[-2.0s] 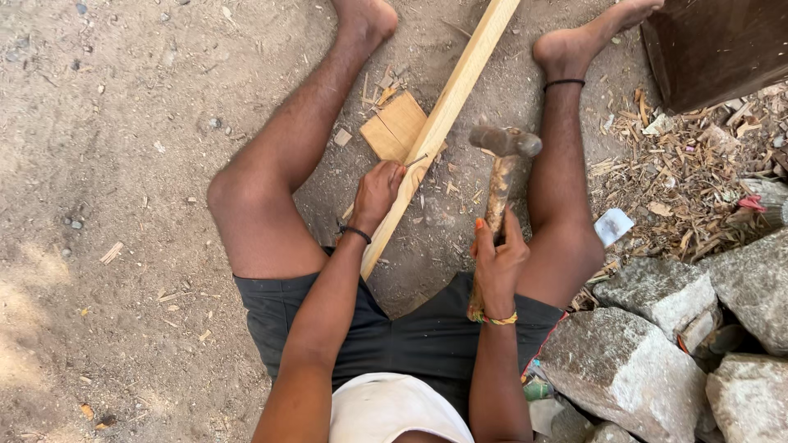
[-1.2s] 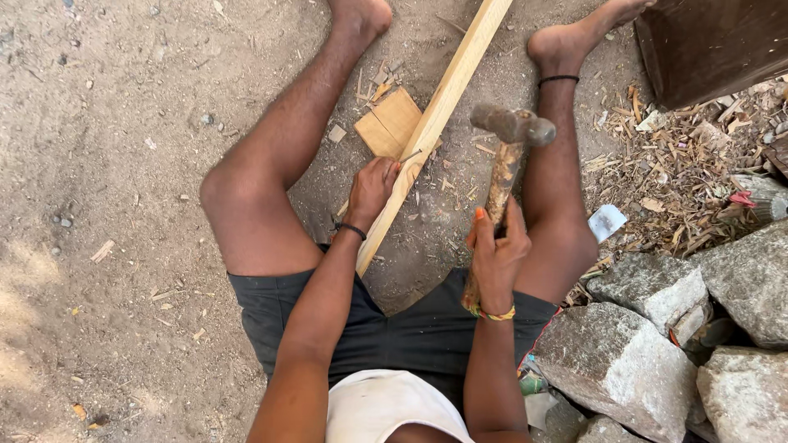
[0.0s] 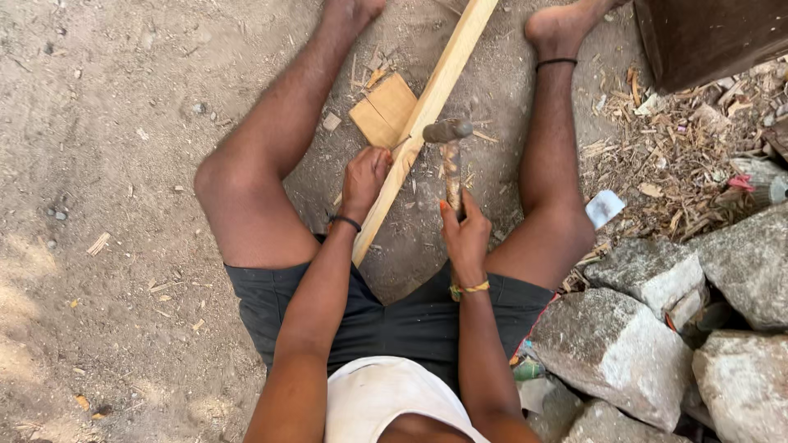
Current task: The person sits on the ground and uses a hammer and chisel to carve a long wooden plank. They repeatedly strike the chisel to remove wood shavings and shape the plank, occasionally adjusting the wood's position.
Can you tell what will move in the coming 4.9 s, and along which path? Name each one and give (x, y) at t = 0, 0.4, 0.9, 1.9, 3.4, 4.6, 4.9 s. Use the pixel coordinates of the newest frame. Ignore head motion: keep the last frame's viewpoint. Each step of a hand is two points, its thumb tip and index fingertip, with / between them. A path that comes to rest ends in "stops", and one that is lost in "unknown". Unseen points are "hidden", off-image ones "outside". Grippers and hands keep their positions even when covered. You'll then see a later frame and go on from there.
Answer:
hammer with wooden handle: (452, 180) (467, 168) (471, 174) (455, 178) (442, 183) (508, 173) (450, 186)
right hand: (445, 207)/(452, 199) (455, 199)/(464, 189) (458, 203)/(477, 180) (450, 202)/(464, 184) (438, 206)/(455, 190) (489, 201)/(497, 185) (447, 209)/(457, 198)

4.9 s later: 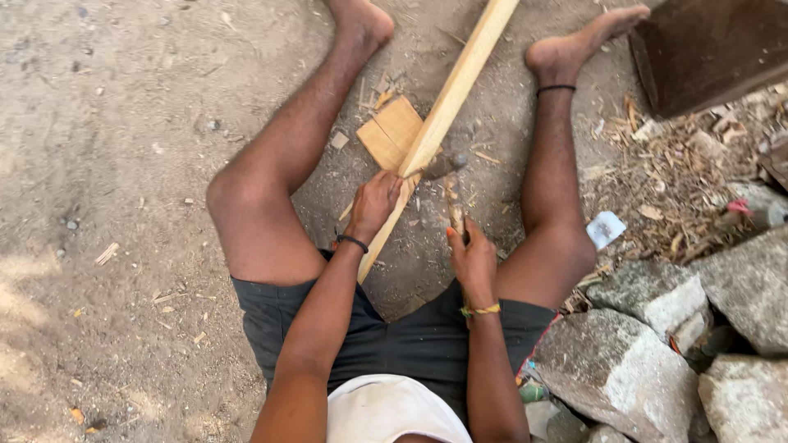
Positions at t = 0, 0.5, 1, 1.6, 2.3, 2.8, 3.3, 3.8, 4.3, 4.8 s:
hammer with wooden handle: (454, 207) (483, 197) (496, 205) (469, 203) (466, 202) (445, 204) (507, 197) (462, 206) (444, 204) (492, 201)
right hand: (452, 229)/(461, 218) (474, 224)/(486, 207) (481, 228)/(490, 212) (460, 227)/(466, 212) (455, 227)/(467, 211) (441, 222)/(457, 206) (489, 222)/(495, 206) (456, 227)/(463, 219) (442, 224)/(458, 210) (475, 227)/(482, 213)

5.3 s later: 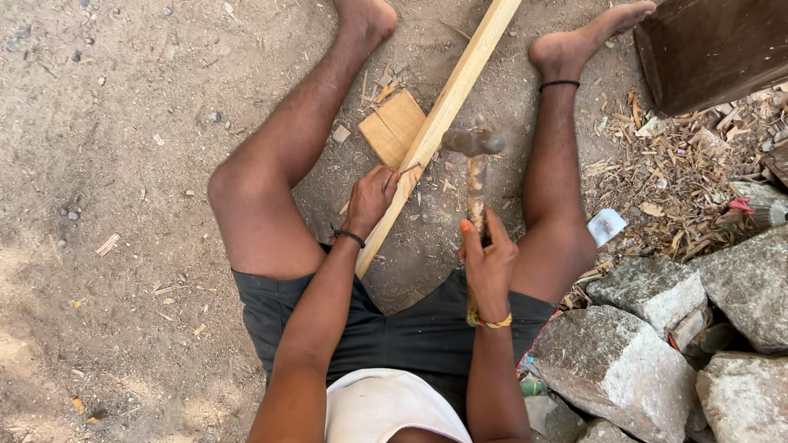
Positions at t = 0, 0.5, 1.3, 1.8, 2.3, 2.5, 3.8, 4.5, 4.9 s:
hammer with wooden handle: (475, 198) (458, 201) (466, 204) (446, 206) (512, 199) (448, 207) (501, 192) (497, 196) (469, 229)
right hand: (464, 223)/(476, 206) (451, 219)/(466, 207) (459, 231)/(467, 222) (451, 227)/(465, 213) (493, 225)/(501, 207) (454, 226)/(467, 214) (484, 220)/(490, 206) (482, 220)/(484, 214) (461, 248)/(462, 245)

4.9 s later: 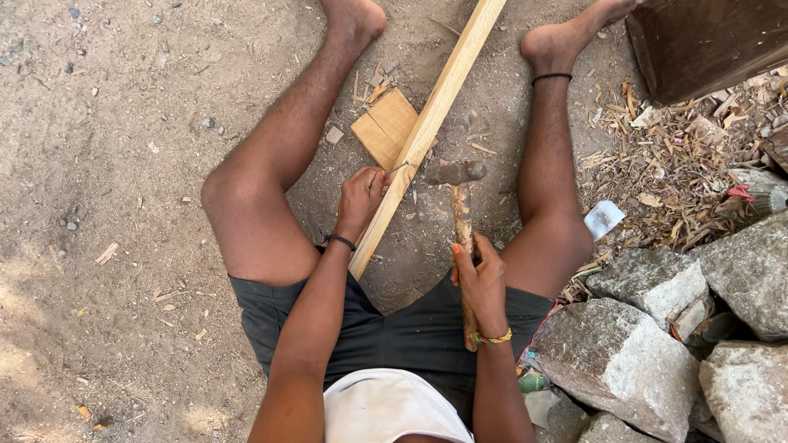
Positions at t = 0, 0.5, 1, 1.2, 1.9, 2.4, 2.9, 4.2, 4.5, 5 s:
hammer with wooden handle: (463, 225) (478, 217) (439, 203) (460, 198) (458, 199) (440, 205) (482, 193) (465, 194) (470, 187) (458, 200)
right hand: (456, 244)/(456, 241) (463, 237)/(477, 223) (432, 223)/(446, 210) (450, 221)/(462, 206) (449, 222)/(458, 213) (437, 221)/(451, 210) (466, 219)/(473, 208) (459, 216)/(469, 203) (457, 214)/(468, 199) (459, 205)/(467, 201)

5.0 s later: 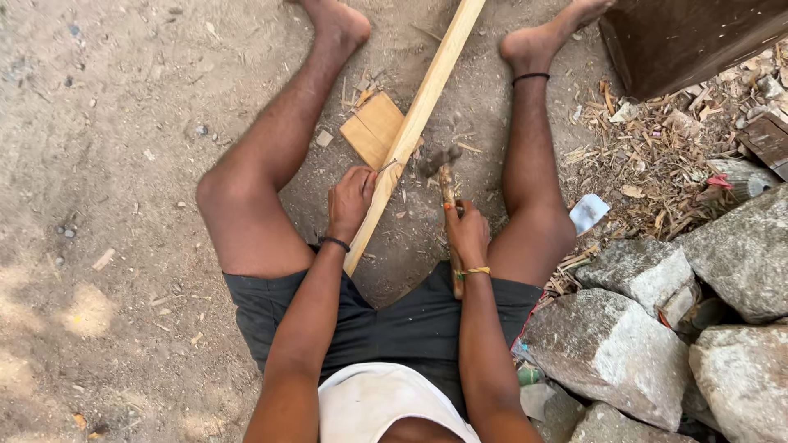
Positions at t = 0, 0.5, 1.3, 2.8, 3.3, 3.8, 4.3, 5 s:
hammer with wooden handle: (449, 204) (442, 182) stops
long wooden plank: (432, 84) (432, 84) (432, 84) (426, 77) (395, 76) (418, 38) (413, 35) (430, 36)
thin metal chisel: (383, 169) (408, 200) (424, 215) (411, 112) (343, 77) (385, 63) (381, 67) (454, 163)
square wooden block: (376, 129) (376, 129) (376, 129) (376, 129) (373, 127) (396, 112) (394, 110) (429, 125)
left hand: (373, 175)/(370, 176) (411, 214)/(405, 209) (357, 264)/(332, 248) (276, 301)/(288, 296) (274, 297)/(283, 298) (277, 286)/(276, 265) outside (270, 31)/(263, 5)
right hand: (449, 208)/(457, 204) (421, 196)/(410, 189) (432, 221)/(426, 232) (430, 128)/(430, 142) (346, 89)/(356, 85) (384, 56)/(390, 74) (391, 76)/(392, 77) (468, 160)/(460, 162)

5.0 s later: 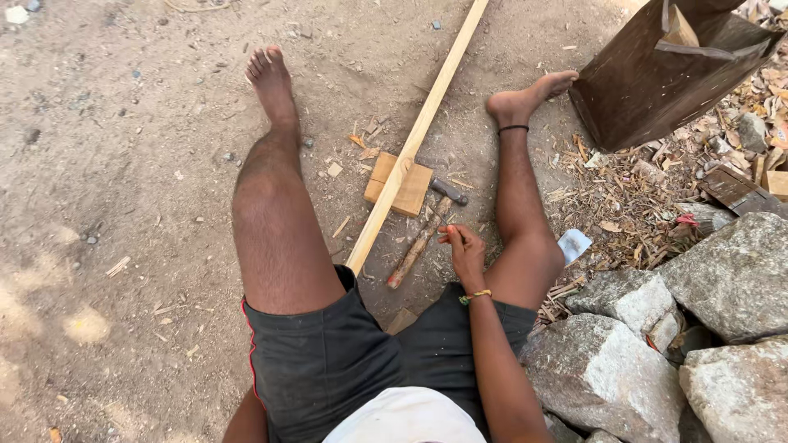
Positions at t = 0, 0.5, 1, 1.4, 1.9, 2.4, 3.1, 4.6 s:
hammer with wooden handle: (427, 231) (427, 231) (427, 231) (427, 231) (427, 231) (446, 249) (446, 236) (470, 193)
long wooden plank: (421, 127) (454, 150) (454, 150) (453, 137) (430, 148) stops
thin metal chisel: (438, 228) (428, 246) (423, 260) (417, 266) (412, 252) (395, 185) (386, 189) (397, 182)
left hand: (285, 114)/(282, 94) (217, 299)/(222, 306) (416, 275)/(401, 254) (420, 278)/(410, 253) (405, 257)/(402, 255) (391, 191)/(383, 197) (382, 191)/(379, 195) (392, 186)/(386, 193)
right hand: (451, 225)/(443, 227) (437, 250)/(437, 247) (433, 273)/(439, 263) (428, 273)/(430, 266) (418, 253)/(417, 249) (444, 240)/(470, 241) (437, 227)/(440, 227) (456, 211)/(475, 187)

